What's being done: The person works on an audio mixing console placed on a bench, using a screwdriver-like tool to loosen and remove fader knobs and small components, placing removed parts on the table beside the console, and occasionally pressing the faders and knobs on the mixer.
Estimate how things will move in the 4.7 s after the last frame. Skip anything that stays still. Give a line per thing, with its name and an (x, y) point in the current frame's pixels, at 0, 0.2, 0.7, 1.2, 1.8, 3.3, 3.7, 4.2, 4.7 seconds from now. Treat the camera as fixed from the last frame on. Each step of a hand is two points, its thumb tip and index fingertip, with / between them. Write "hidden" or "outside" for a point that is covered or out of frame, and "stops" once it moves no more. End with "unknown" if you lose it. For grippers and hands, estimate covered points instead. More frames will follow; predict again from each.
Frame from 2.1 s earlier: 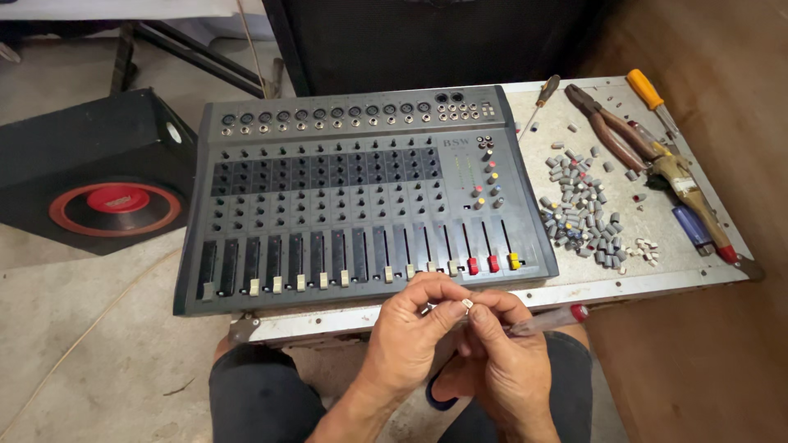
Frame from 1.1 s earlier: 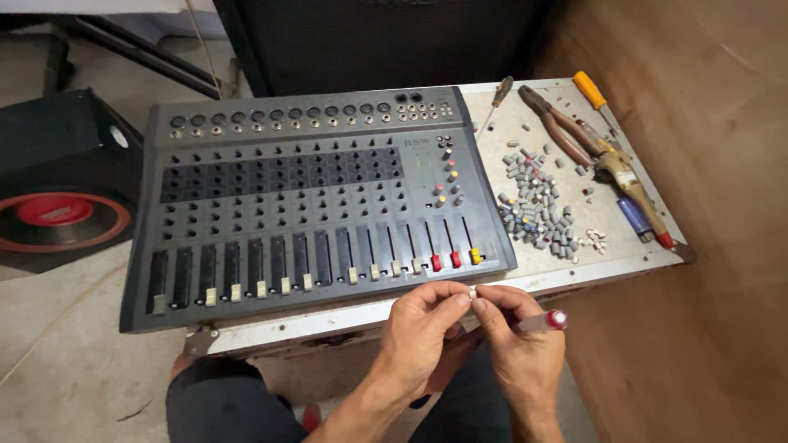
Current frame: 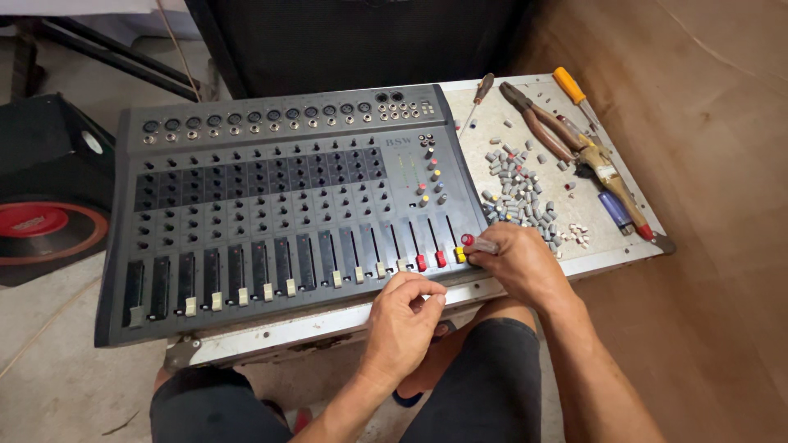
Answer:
clear tester screwdriver with red cap: (483, 245) (489, 246) (486, 273) (483, 278) (487, 275) (465, 293) (466, 292) (472, 283) (462, 284)
right hand: (473, 258)/(473, 251) (474, 260)/(473, 249) (497, 278)/(471, 252) (501, 283)/(469, 257) (492, 284)/(467, 259) (480, 300)/(463, 255) stops

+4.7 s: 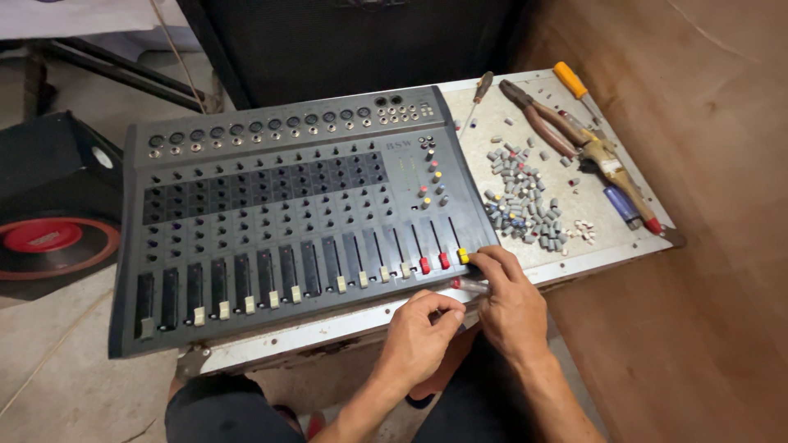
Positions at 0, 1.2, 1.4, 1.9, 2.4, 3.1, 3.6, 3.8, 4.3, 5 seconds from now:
clear tester screwdriver with red cap: (475, 285) (554, 292) (551, 293) (584, 280) (576, 255) (514, 305) (439, 323) (438, 319) (474, 334) (434, 365)
small white button cap: hidden hidden hidden hidden hidden (474, 290) (426, 301) (408, 306) (397, 300) (392, 301)
left hand: (459, 312)/(459, 308) (479, 259)/(475, 255) (480, 261)/(476, 255) (483, 264)/(481, 260) (542, 304)/(546, 298) (469, 290)/(470, 283) (406, 314)/(405, 307) (403, 310)/(401, 305) (384, 301)/(392, 299) (379, 298)/(392, 298)
right hand: (494, 296)/(476, 259) (529, 275)/(534, 269) (525, 277)/(528, 273) (564, 271)/(564, 266) (565, 262)/(574, 248) (483, 298)/(483, 283) (416, 315)/(422, 295) (415, 319)/(423, 300) (454, 325)/(456, 313) (407, 343)/(413, 330)

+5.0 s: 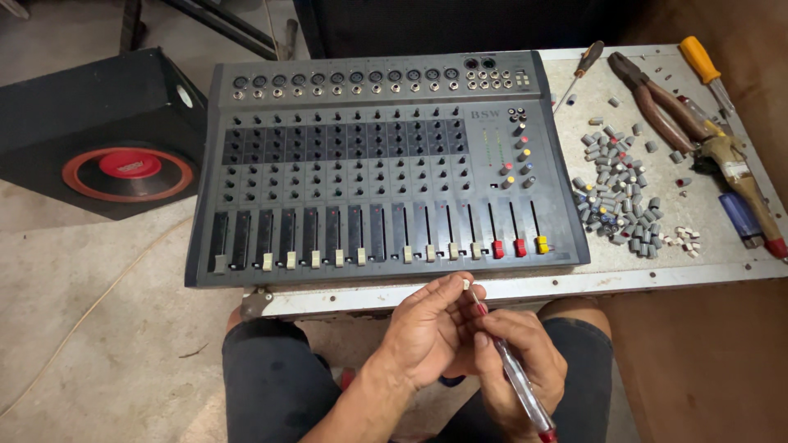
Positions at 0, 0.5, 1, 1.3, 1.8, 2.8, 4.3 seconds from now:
clear tester screwdriver with red cap: (510, 363) (522, 366) (525, 360) (529, 356) (536, 362) (538, 370) (542, 358)
small white button cap: (465, 284) (470, 288) (471, 288) (470, 291) (476, 298) stops
left hand: (452, 279)/(466, 281) (454, 283)/(471, 285) (459, 287)/(472, 288) (457, 290)/(471, 292) (466, 295)/(476, 294) (466, 287)/(481, 297) (468, 293)/(484, 298)
right hand: (480, 332)/(491, 321) (490, 333)/(499, 322) (494, 331)/(499, 318) (498, 330)/(501, 317) (491, 325)/(495, 309) (495, 326)/(504, 315) (498, 325)/(504, 315)

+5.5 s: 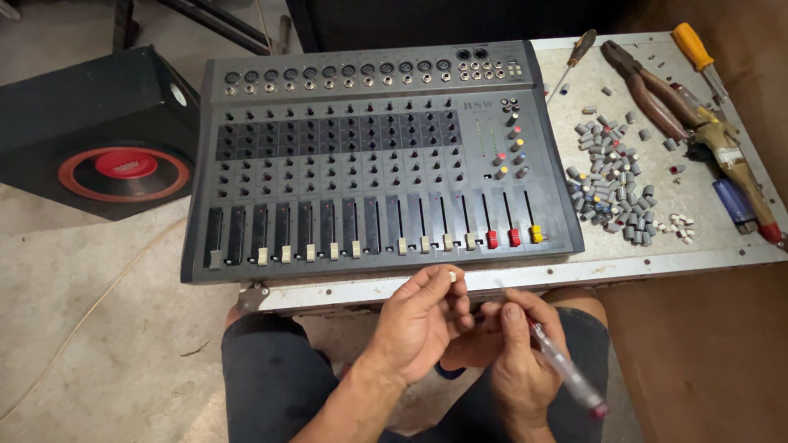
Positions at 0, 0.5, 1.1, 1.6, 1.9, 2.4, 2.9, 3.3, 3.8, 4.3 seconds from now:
clear tester screwdriver with red cap: (552, 352) (528, 352) (520, 350) (514, 350) (495, 344) (515, 342) (506, 345) (504, 345) (510, 344) (518, 302)
small white button cap: (452, 277) (474, 290) (478, 296) (475, 295) (475, 296) (475, 298) (471, 297) (473, 295) (476, 297) hidden
left hand: (440, 274)/(454, 279) (461, 287)/(466, 283) (469, 291)/(472, 290) (467, 295)/(474, 288) (462, 296)/(470, 288) (453, 288)/(460, 282) (464, 296)/(463, 284) (462, 295)/(464, 284) (461, 292)/(464, 283) (475, 292)/(469, 282)
right hand: (512, 309)/(513, 294) (491, 311)/(509, 291) (486, 306)/(497, 293) (480, 306)/(491, 296) (470, 308)/(476, 290) (479, 310)/(477, 296) (476, 308)/(479, 296) (473, 309)/(479, 290) (477, 305)/(480, 288) (504, 262)/(510, 248)

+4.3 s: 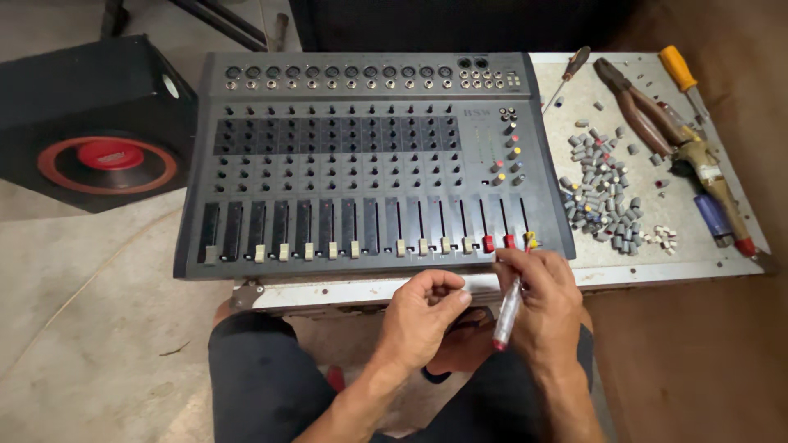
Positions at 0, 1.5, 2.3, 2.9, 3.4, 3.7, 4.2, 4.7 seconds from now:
clear tester screwdriver with red cap: (511, 304) (498, 286) (517, 314) (518, 319) stops
left hand: (468, 294)/(462, 285) (479, 253)/(481, 244) (490, 247)/(485, 243) (482, 247)/(485, 240) (486, 248)/(485, 243) (483, 246)/(484, 242) (488, 254)/(492, 237) (484, 264)/(488, 249)
right hand: (498, 265)/(505, 251) (492, 264)/(490, 244) (508, 280)/(515, 265) (506, 282)/(516, 272) (504, 283)/(511, 274) (504, 284)/(513, 273) (506, 284)/(513, 274) (500, 280)/(509, 271)

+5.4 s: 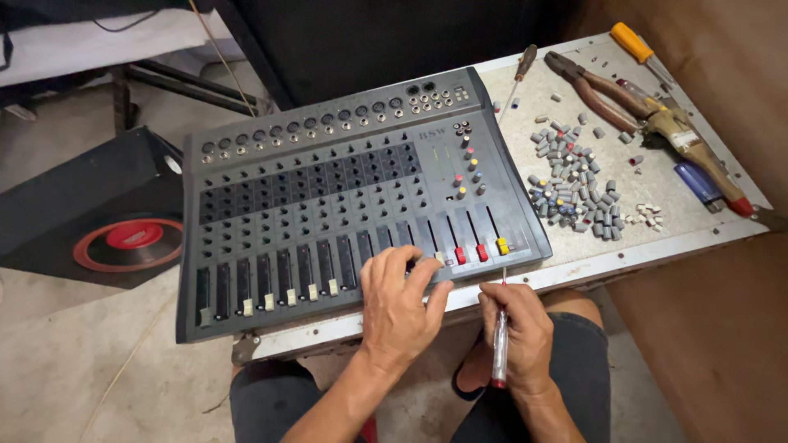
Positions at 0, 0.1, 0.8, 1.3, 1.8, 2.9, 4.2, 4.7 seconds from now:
clear tester screwdriver with red cap: (501, 335) (503, 333) (536, 338) (657, 300) (653, 243) (687, 236) (684, 220) (652, 217)
left hand: (450, 286)/(438, 263) (450, 288)/(438, 267) (461, 295)/(452, 265) (548, 309)/(547, 279) (570, 302)/(566, 263) (567, 294)/(555, 266) stops
right hand: (483, 294)/(486, 284) (485, 292)/(488, 284) (518, 289)/(521, 278) (640, 271)/(642, 261) (630, 238)/(634, 233) (660, 239)/(666, 229) (671, 228)/(670, 220) (652, 223)/(658, 215)

